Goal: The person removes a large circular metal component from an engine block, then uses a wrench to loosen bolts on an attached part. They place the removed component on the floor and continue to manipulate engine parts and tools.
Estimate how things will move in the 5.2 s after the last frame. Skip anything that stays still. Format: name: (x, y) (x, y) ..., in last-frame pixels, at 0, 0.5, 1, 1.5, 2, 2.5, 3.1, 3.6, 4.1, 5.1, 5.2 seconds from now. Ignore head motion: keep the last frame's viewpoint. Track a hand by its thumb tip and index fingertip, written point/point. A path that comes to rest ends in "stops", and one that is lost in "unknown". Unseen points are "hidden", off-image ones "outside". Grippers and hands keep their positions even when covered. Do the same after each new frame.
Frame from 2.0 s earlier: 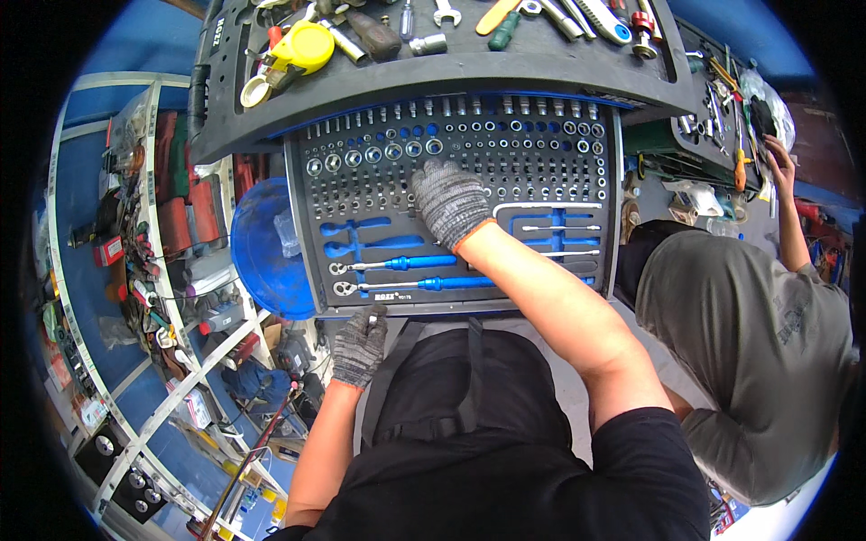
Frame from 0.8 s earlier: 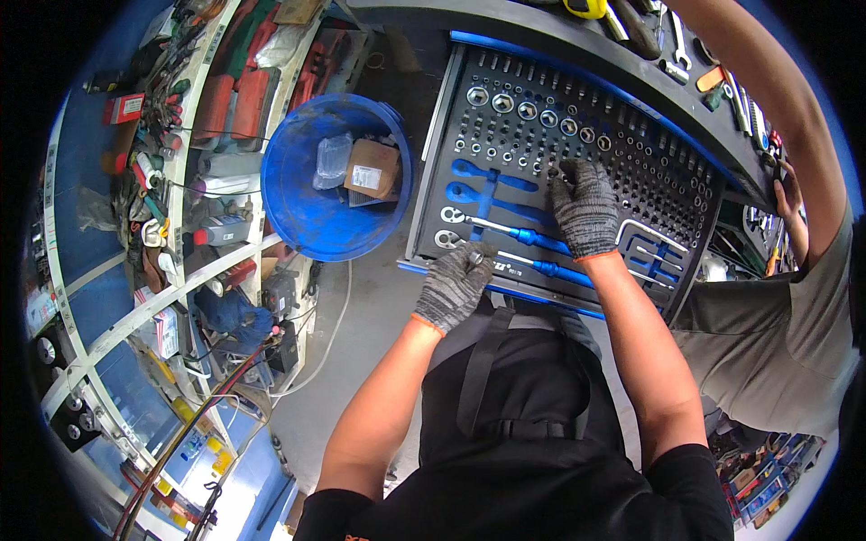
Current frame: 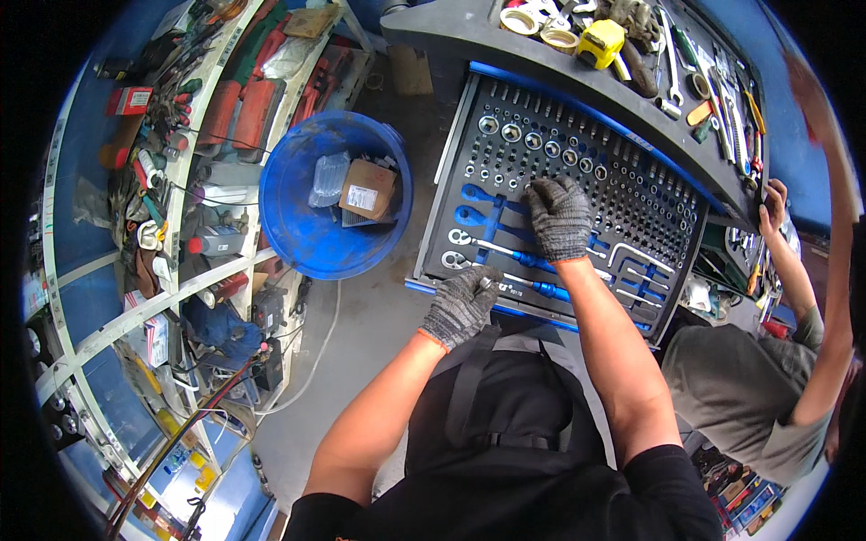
chrome bit socket: hidden (537, 188) (552, 163) (699, 259) (593, 303) (645, 328) hidden hidden hidden (591, 253) (636, 268)
chrome ratchet wrench: (727, 122) (727, 122) (727, 122) (727, 122) (727, 122) (727, 122) (727, 122) (718, 103) (722, 372) (703, 350) (708, 355)
small chrome socket: (486, 283) (489, 283) (480, 276) (482, 245) (559, 275) hidden hidden hidden hidden hidden hidden
left hand: (494, 287)/(497, 277) (498, 289)/(500, 276) (488, 282)/(489, 275) (485, 258)/(489, 254) (567, 313)/(583, 296) (647, 342)/(641, 341) (724, 187)/(710, 167) (712, 122)/(699, 103) (712, 99)/(701, 92) (595, 257)/(577, 247) (640, 275)/(630, 261)
right hand: (533, 192)/(540, 184) (547, 195)/(545, 181) (552, 172)/(549, 157) (702, 272)/(707, 242) (604, 329)/(606, 308) (684, 381)/(685, 371) (655, 398)/(656, 395) (719, 351)/(719, 342) (715, 345)/(712, 334) (710, 329)/(696, 332) (710, 331)/(695, 334)

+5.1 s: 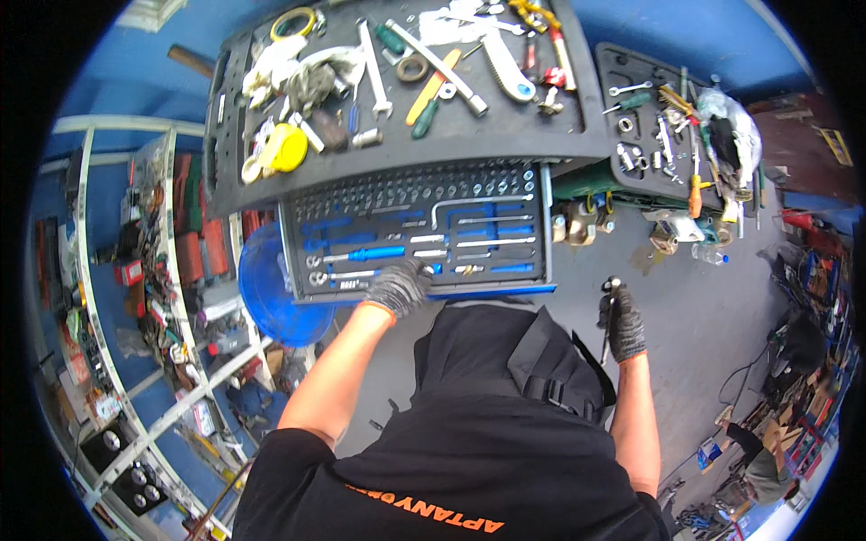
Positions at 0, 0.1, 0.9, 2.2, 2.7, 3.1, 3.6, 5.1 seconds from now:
chrome bit socket: (430, 269) (473, 265) (692, 358) hidden (786, 391) (763, 451) (754, 462) (789, 434)
chrome ratchet wrench: (609, 314) (611, 319) (694, 421) (720, 387) (788, 411) (762, 469) (755, 473) (789, 440)
silver combination wrench: (629, 88) (629, 88) (629, 88) (674, 107) (788, 371) (769, 446) (761, 457) hidden
left hand: (428, 273)/(420, 269) (472, 272)/(468, 260) (679, 372)/(683, 362) (703, 114)/(682, 102) (779, 378)/(781, 374) (763, 449)/(763, 448) (751, 468)/(748, 466) (789, 439)/(787, 437)
right hand: (621, 285)/(608, 293) (614, 289)/(603, 296) (676, 399)/(683, 396) (717, 375)/(707, 381) (789, 396)/(788, 380) (761, 460)/(764, 448) (752, 470)/(750, 463) (784, 449)/(785, 447)

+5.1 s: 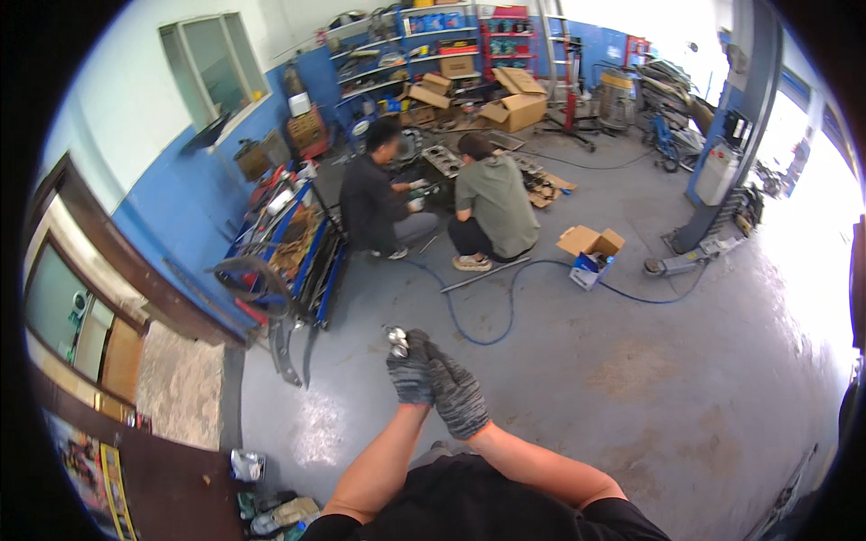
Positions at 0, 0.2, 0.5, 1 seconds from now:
chrome bit socket: (399, 349) (364, 294) (359, 290) hidden
chrome ratchet wrench: (405, 356) (387, 306) (370, 309) (395, 329)
silver combination wrench: hidden (416, 319) (393, 320) hidden
left hand: (414, 331)/(418, 337) (388, 284)/(396, 291) (361, 291)/(373, 291) (399, 315)/(391, 329)
right hand: (428, 378)/(425, 357) (458, 400)/(449, 383) (543, 471)/(544, 482) (508, 453)/(502, 445)

